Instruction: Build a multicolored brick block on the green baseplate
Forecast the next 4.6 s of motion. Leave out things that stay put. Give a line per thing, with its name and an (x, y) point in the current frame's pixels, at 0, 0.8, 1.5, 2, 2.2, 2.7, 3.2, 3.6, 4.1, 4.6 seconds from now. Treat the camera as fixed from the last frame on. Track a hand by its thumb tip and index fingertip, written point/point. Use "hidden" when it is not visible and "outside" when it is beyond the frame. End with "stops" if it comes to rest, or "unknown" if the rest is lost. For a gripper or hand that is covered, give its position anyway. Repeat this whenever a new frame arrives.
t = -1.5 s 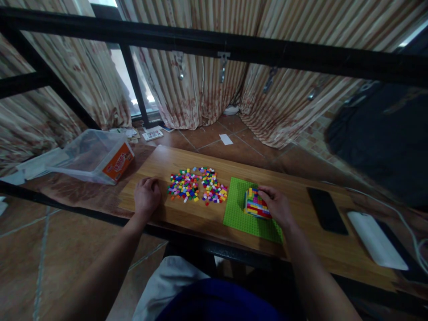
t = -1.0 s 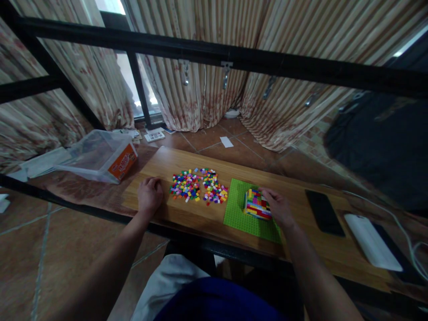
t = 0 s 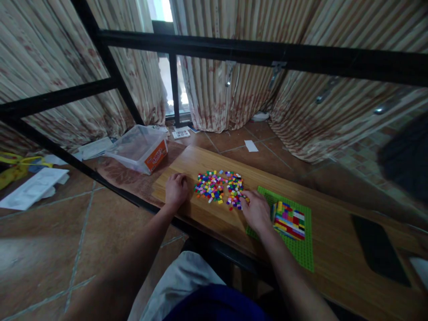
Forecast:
small white brick: hidden hidden (239, 195) (237, 193) (237, 191) (249, 196) (272, 215) (298, 219) (307, 217) hidden
right hand: (242, 197)/(238, 195) (232, 194)/(228, 194) (238, 195)/(237, 197) (237, 192)/(236, 193) (233, 191)/(231, 190) (250, 196)/(244, 196) (275, 216)/(270, 214) (300, 222)/(296, 220) (309, 217)/(303, 216) (302, 208)/(298, 208)

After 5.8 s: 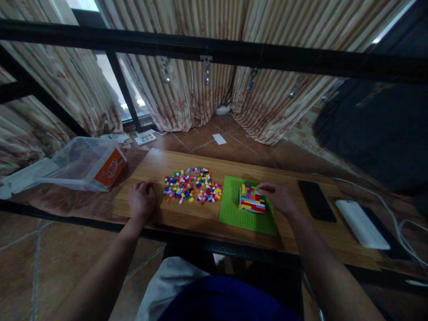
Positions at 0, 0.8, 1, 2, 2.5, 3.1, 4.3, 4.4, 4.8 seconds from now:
small yellow brick: hidden hidden (193, 202) (232, 205) (267, 188) (265, 191) (259, 188) hidden hidden
right hand: (256, 190)/(257, 189) (218, 197)/(214, 197) (196, 204)/(194, 203) (231, 207)/(232, 203) (269, 190)/(266, 188) (266, 192)/(264, 190) (259, 190)/(257, 187) (262, 189)/(260, 186) (256, 184)/(253, 185)

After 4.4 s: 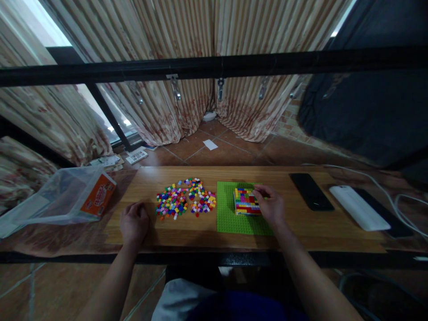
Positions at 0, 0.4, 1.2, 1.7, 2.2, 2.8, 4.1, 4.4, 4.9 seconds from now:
small red brick: hidden hidden hidden hidden hidden hidden hidden (199, 206) (244, 202)
right hand: (254, 190)/(252, 188) (248, 186)/(245, 187) (251, 187)/(249, 189) (211, 207)/(208, 206) (200, 204)/(196, 207) (199, 205)/(194, 205) (197, 206)/(194, 208) (203, 207)/(199, 207) (246, 206)/(243, 202)

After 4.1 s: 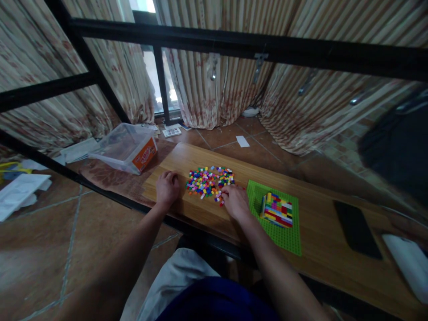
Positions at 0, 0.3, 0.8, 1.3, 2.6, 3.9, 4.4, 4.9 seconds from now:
small red brick: hidden (230, 194) (277, 208) (272, 204) (269, 205) hidden hidden hidden
right hand: (224, 193)/(220, 194) (235, 197)/(229, 194) (280, 212)/(274, 207) (275, 206)/(271, 204) (270, 205)/(265, 206) (270, 199)/(284, 196) (237, 203)/(235, 198) (214, 188)/(209, 187)

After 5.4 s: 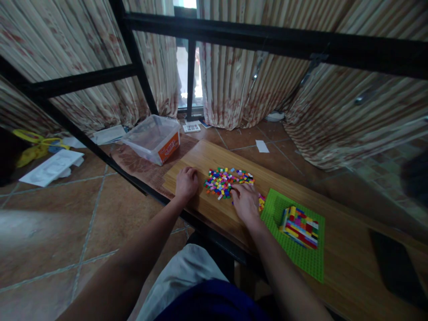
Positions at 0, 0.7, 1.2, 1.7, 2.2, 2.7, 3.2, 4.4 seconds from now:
small dark green brick: hidden hidden (239, 194) (248, 193) (249, 198) (247, 189) (246, 188) (302, 228)
right hand: (233, 189)/(230, 188) (232, 191)/(229, 189) (240, 197)/(236, 196) (247, 197)/(249, 191) (249, 195)/(249, 197) (245, 187)/(245, 192) (246, 185)/(243, 191) (307, 230)/(300, 228)

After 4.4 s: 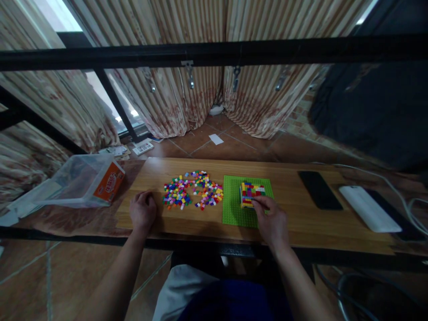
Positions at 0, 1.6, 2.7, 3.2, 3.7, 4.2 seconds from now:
right hand: (254, 200)/(253, 200) (247, 195)/(245, 194) unknown

